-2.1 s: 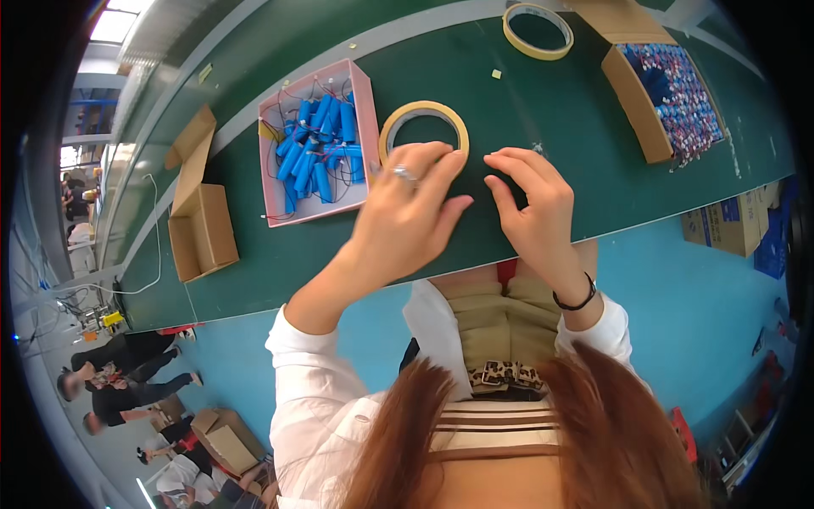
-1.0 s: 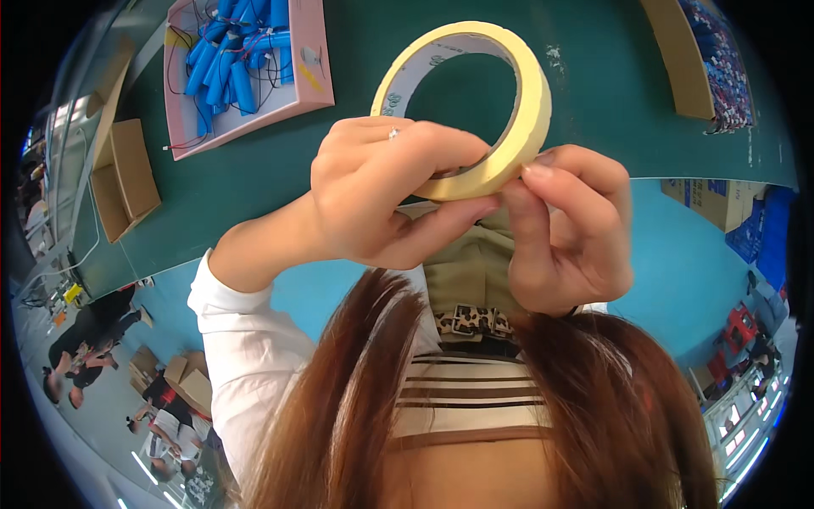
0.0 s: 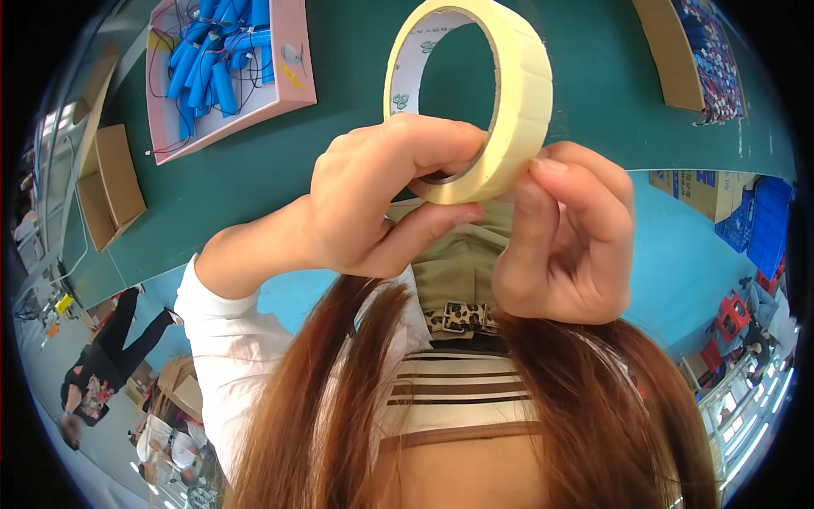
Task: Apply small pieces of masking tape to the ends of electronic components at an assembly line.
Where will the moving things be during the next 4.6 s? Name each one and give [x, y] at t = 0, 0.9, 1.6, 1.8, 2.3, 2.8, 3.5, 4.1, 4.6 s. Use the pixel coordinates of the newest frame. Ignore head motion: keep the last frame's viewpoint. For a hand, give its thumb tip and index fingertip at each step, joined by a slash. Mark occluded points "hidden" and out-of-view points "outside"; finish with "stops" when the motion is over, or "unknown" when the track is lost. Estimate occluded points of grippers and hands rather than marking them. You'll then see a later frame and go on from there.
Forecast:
yellow masking tape roll: [468, 99] [449, 93] [448, 92] [447, 94] [449, 97] [450, 98] [442, 91] [453, 95] [451, 92]
left hand: [471, 212]/[473, 143] [443, 189]/[455, 150] [446, 183]/[455, 147] [440, 183]/[454, 154] [444, 187]/[454, 152] [453, 196]/[451, 156] [461, 194]/[451, 144] [448, 194]/[456, 157] [447, 183]/[463, 141]
right hand: [500, 160]/[542, 156] [507, 164]/[531, 166] [501, 165]/[525, 167] [500, 168]/[524, 171] [503, 164]/[525, 172] [500, 177]/[525, 175] [498, 160]/[523, 162] [496, 177]/[536, 167] [519, 160]/[529, 147]

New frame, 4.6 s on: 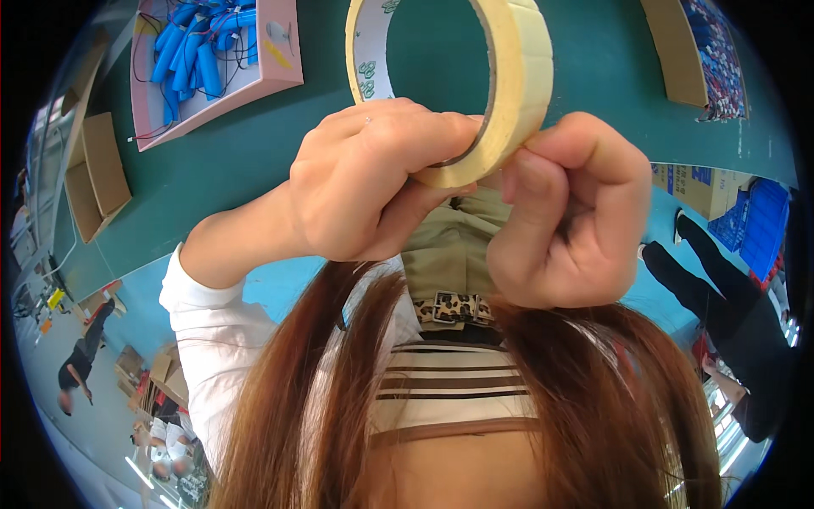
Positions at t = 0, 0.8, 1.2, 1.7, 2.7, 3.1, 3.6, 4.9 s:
yellow masking tape roll: [450, 70] [456, 72] [463, 79] [470, 83] [462, 89] [431, 57] [421, 71] [412, 75]
left hand: [442, 168]/[461, 123] [469, 177]/[469, 124] [468, 189]/[475, 128] [471, 193]/[471, 118] [452, 200]/[467, 148] [453, 165]/[458, 137] [434, 162]/[432, 131] [445, 183]/[440, 129]
right hand: [523, 145]/[534, 131] [503, 136]/[533, 131] [502, 145]/[542, 135] [515, 138]/[546, 126] [518, 176]/[538, 165] [515, 130]/[522, 135] [486, 133]/[503, 121] [500, 132]/[514, 151]

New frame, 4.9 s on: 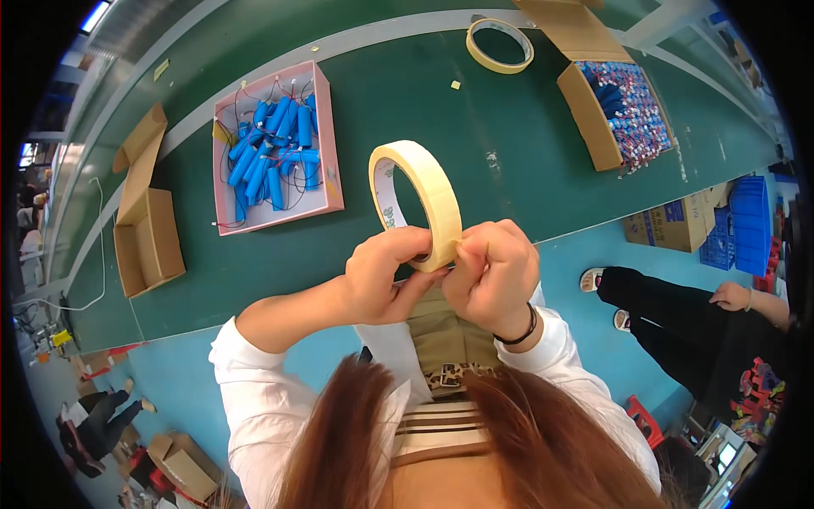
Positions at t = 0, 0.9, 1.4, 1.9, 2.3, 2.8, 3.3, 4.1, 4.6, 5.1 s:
yellow masking tape roll: [415, 206] [407, 205] [412, 199] [408, 185] [409, 183] [412, 161] stops
small piece of masking tape: hidden hidden hidden [463, 222] [463, 223] [522, 201] [634, 148] [643, 79] [634, 74] [606, 19]
left hand: [438, 269]/[432, 235] [426, 269]/[434, 254] [431, 267]/[433, 241] [430, 241]/[432, 217] [434, 233]/[436, 213] [417, 210]/[437, 184] [416, 211]/[434, 189] [419, 213]/[432, 189] stops
right hand: [463, 233]/[468, 241] [471, 256]/[486, 254] [452, 247]/[471, 229] [458, 225]/[471, 219] [475, 222]/[477, 221] [523, 198]/[540, 164] [635, 141]/[636, 143] [643, 81]/[647, 78] [629, 79]/[642, 51] [600, 63]/[594, 53]

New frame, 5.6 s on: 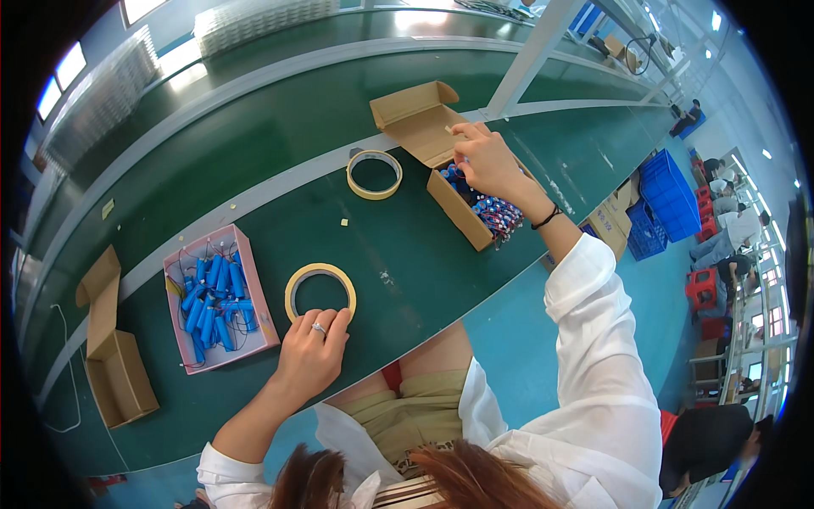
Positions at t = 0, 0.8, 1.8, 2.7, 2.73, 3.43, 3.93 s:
small piece of masking tape: [450, 130] hidden [364, 339] [361, 361] stops
blue battery with wires: hidden [415, 240] [353, 352] [353, 368] stops
left hand: [342, 337]/[346, 313] [353, 346]/[352, 322] [357, 363]/[362, 341] [346, 373]/[379, 364] stops
right hand: [464, 162]/[465, 164] [449, 220]/[448, 214] [369, 332]/[373, 328] [365, 354]/[366, 343] [366, 355]/[366, 344] [370, 365]/[367, 350] [371, 361]/[363, 353]

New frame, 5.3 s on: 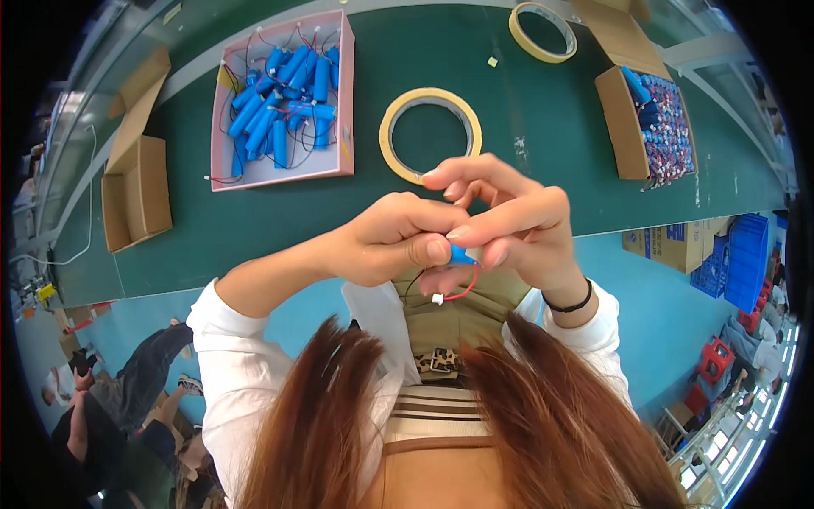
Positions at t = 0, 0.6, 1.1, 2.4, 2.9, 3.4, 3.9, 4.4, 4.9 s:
small piece of masking tape: [474, 253] [448, 215] [481, 155] [430, 147] [437, 153] [435, 146] [432, 140] [416, 127] [401, 116]
blue battery with wires: [455, 252] [430, 220] [458, 176] [416, 156] [421, 165] [417, 161] [418, 161] [414, 156] [396, 142]
left hand: [448, 252]/[482, 262] [431, 213]/[455, 217] [405, 187]/[459, 164] [417, 173]/[409, 141] [404, 171]/[403, 134] [410, 166]/[396, 136] [424, 176]/[411, 150] [418, 172]/[404, 144] [403, 152]/[398, 131]
right hand: [488, 266]/[454, 240] [477, 214]/[421, 186] [493, 159]/[455, 154] [417, 169]/[404, 100] [433, 179]/[431, 130] [419, 162]/[408, 137] [421, 191]/[391, 135] [421, 135]/[408, 120] [419, 129]/[410, 102]

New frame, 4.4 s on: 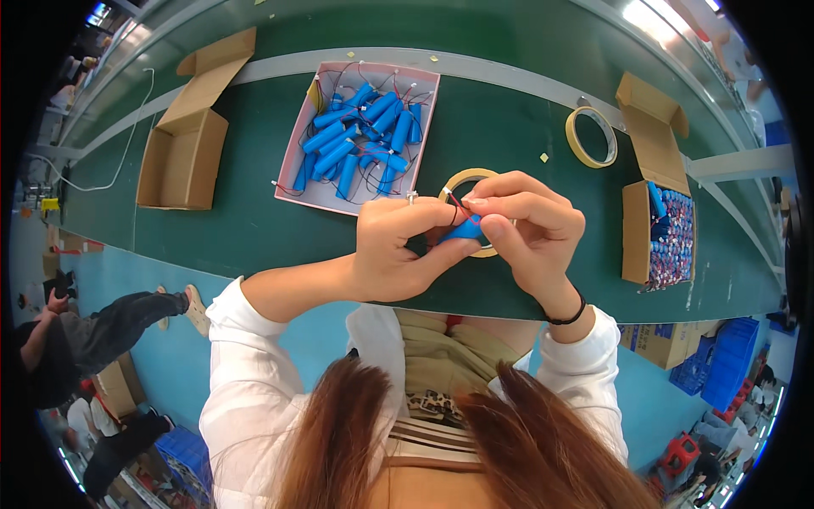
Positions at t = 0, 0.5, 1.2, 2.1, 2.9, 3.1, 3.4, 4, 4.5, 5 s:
yellow masking tape roll: [478, 211] [478, 211] [480, 213] [498, 297] [476, 271] stops
small piece of masking tape: [479, 214] [468, 200] hidden hidden hidden hidden hidden hidden hidden hidden
blue battery with wires: [463, 230] [449, 212] [386, 101] [386, 101] hidden hidden hidden hidden hidden hidden
left hand: [466, 248]/[463, 223] [460, 229]/[460, 209] [477, 266]/[500, 240] [477, 359]/[496, 329] [462, 310]/[486, 296] [461, 307]/[485, 293] [457, 308]/[484, 294] [455, 320]/[488, 297] [454, 323]/[489, 300] [459, 317]/[484, 297]
right hand: [483, 225]/[477, 209] [479, 215]/[481, 194] [504, 259]/[503, 238] [497, 342]/[523, 335] [498, 333]/[504, 329] [499, 331]/[506, 328] [499, 330]/[507, 329] [499, 328]/[507, 327] [496, 330]/[507, 329] [492, 323]/[507, 326]

